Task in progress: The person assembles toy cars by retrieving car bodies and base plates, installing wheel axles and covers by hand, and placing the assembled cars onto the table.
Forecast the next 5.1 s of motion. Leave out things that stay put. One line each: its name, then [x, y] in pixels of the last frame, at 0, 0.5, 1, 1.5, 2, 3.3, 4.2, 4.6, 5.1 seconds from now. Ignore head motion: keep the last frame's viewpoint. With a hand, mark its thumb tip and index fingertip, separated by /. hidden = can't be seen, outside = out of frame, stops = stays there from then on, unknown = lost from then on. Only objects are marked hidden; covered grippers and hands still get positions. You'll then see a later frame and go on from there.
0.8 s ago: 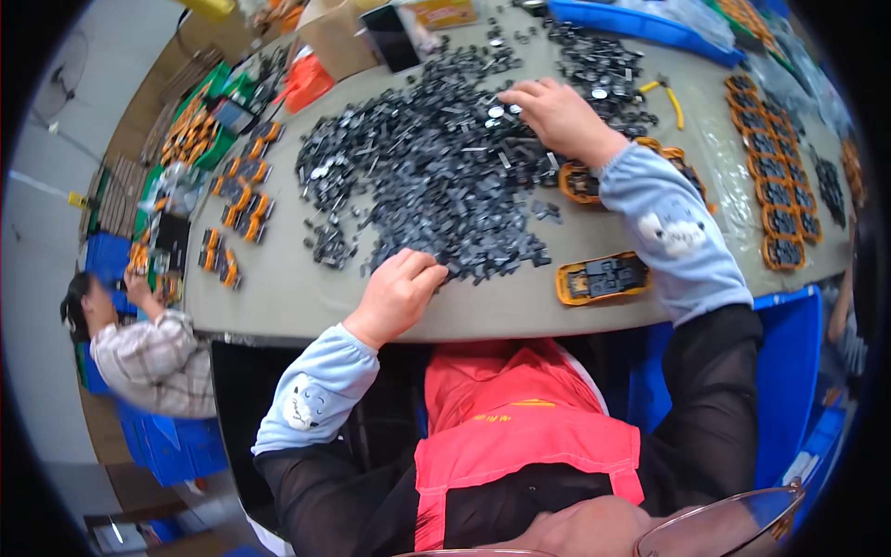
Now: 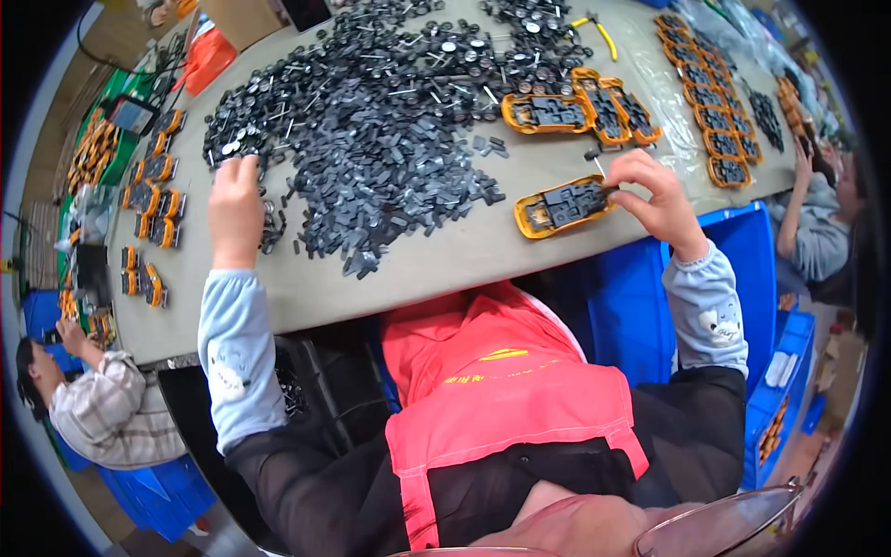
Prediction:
orange toy car body: [565, 206] [559, 206] [546, 209] [523, 219] [485, 209] [467, 209] [525, 226] stops
black car base plate: hidden hidden hidden hidden hidden [658, 274] [622, 193] [529, 229] [523, 229]
metal axle with black wheels: [599, 166] [595, 195] [580, 206] [551, 208] [523, 209] [505, 209] [555, 223] hidden hidden
metal axle with black wheels: [234, 150] [341, 178] [498, 232] [489, 222] [481, 213] [464, 217] [489, 233] hidden hidden
left hand: [251, 178]/[256, 164] [391, 200]/[394, 189] [494, 257]/[504, 199] [496, 242]/[513, 195] [477, 237]/[493, 188] [463, 245]/[471, 194] [495, 255]/[494, 195] [500, 260]/[497, 195] unknown
right hand: [612, 193]/[609, 180] [603, 224]/[600, 207] [585, 229]/[578, 189] [650, 215]/[659, 173] [651, 294]/[655, 281] [668, 285]/[671, 273] [628, 221]/[637, 198] [554, 252]/[549, 224] [551, 249]/[541, 220]

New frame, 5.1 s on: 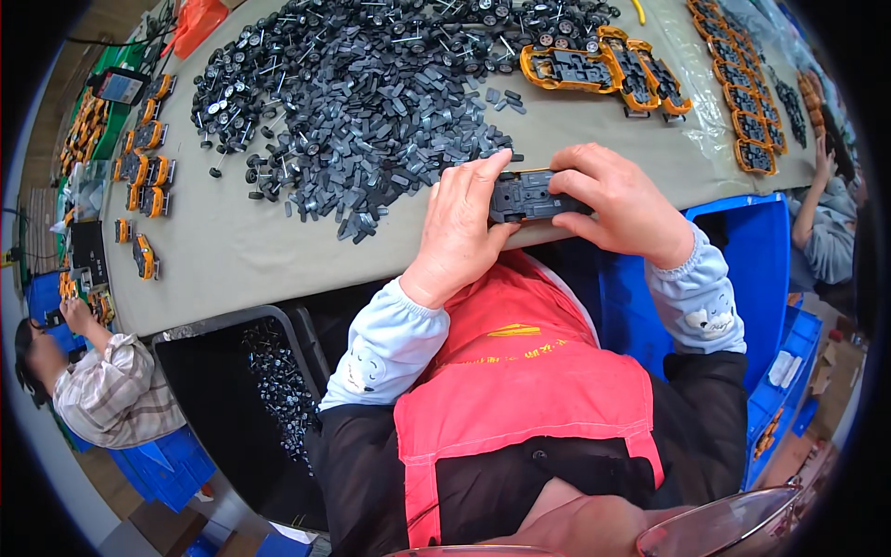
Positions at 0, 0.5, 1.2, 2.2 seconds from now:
orange toy car body: [537, 198] [552, 191] [552, 186] [169, 242]
black car base plate: [537, 195] [552, 189] [552, 185] [166, 242]
right hand: [566, 219]/[558, 187] [577, 221]/[579, 154] [573, 185]/[570, 174] [584, 166]/[578, 158]

